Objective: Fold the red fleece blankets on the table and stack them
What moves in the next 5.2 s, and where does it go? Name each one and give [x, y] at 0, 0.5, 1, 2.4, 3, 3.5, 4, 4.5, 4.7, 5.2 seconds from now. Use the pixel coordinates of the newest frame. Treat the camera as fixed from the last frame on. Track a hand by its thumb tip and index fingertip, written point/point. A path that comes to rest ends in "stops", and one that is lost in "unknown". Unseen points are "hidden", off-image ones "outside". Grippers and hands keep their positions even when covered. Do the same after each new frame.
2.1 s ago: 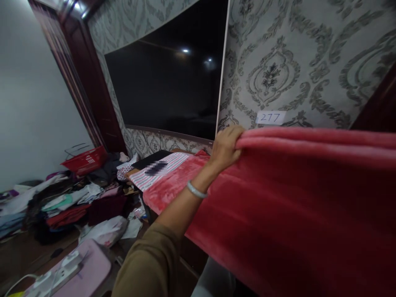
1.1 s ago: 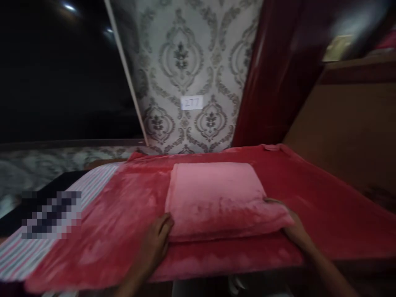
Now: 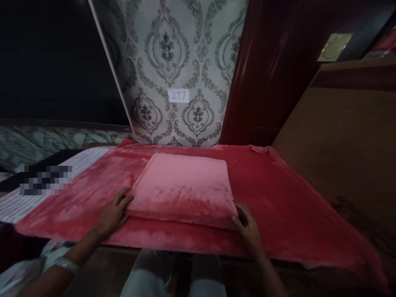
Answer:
left hand: [127, 209]/[133, 198] [126, 209]/[135, 199] [128, 209]/[133, 195] [163, 193]/[159, 179] [164, 192]/[161, 178] [178, 226]/[184, 204] [175, 224]/[183, 204] [168, 219]/[176, 200] [161, 217]/[166, 199] [160, 219]/[167, 201]
right hand: [231, 214]/[230, 205] [231, 215]/[232, 216] [211, 191]/[215, 175] [202, 196]/[206, 183] [203, 194]/[205, 182] [180, 183]/[178, 173] [186, 168]/[187, 161] [169, 173]/[170, 162] [159, 183]/[158, 171] [165, 169]/[167, 161]

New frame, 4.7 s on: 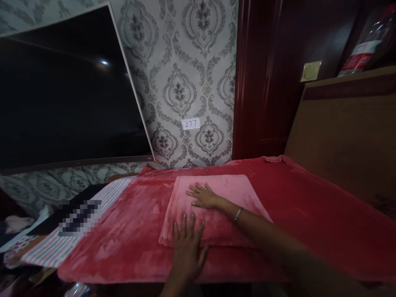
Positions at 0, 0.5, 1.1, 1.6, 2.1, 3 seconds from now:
left hand: [200, 241]/[203, 219] [199, 244]/[203, 222] [192, 241]/[193, 219] [189, 245]/[190, 221] [189, 243]/[189, 221] [255, 265]/[257, 232]
right hand: [190, 205]/[186, 193] [191, 191]/[190, 182] [179, 203]/[176, 191] [177, 192]/[178, 184] [186, 193]/[185, 184] [226, 186]/[224, 178]

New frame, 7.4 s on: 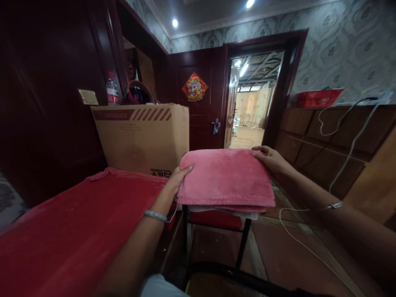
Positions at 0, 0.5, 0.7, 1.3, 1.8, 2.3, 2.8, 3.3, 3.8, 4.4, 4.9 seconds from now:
folded pinkish-red fleece blanket: [226, 177] [222, 181] [221, 181] [220, 180] [224, 182] [181, 213] stops
left hand: [196, 168]/[195, 167] [193, 171]/[193, 171] [193, 177]/[191, 172] [192, 177]/[191, 174] [190, 190]/[188, 181] [158, 223]/[158, 217] outside outside outside outside outside
right hand: [249, 155]/[251, 152] [242, 165]/[239, 164] [226, 187]/[225, 184] [221, 192]/[219, 197] [210, 208]/[202, 201] [177, 248]/[175, 251] outside/[54, 294] outside outside [83, 296]/outside [72, 290]/[66, 291]

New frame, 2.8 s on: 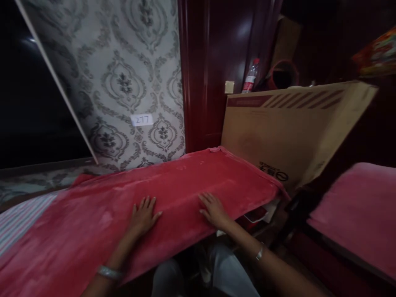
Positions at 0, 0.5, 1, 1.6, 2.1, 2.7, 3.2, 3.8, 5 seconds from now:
left hand: [159, 212]/[154, 199] [148, 220]/[144, 206] [148, 220]/[144, 206] [150, 215]/[146, 203] [176, 205]/[173, 195] stops
right hand: [202, 211]/[197, 196] [186, 210]/[184, 197] [180, 204]/[179, 208] [208, 209]/[204, 210] [201, 201]/[199, 199] [209, 217]/[209, 220] [209, 218]/[207, 223] [203, 215]/[200, 216] [238, 183]/[235, 185]

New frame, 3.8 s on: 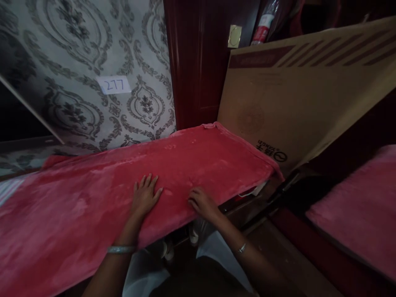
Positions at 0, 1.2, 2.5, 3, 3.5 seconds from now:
right hand: [189, 201]/[185, 201] [230, 165]/[227, 167] [225, 172]/[224, 171] unknown

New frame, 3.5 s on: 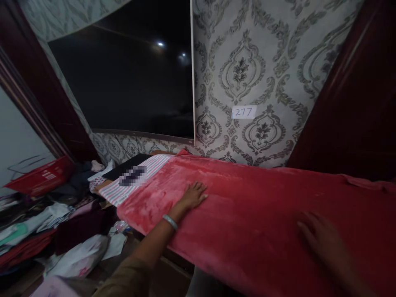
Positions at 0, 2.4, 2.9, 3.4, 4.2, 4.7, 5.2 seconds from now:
large red fleece blanket: [257, 219] [242, 204] [248, 215] [252, 220] [256, 220] [250, 215] [246, 213]
left hand: [205, 196]/[205, 186] [163, 162]/[160, 164] [154, 174]/[150, 174] [139, 188]/[135, 191] [137, 191]/[133, 192] [183, 243]/[194, 226] [186, 245]/[201, 239]

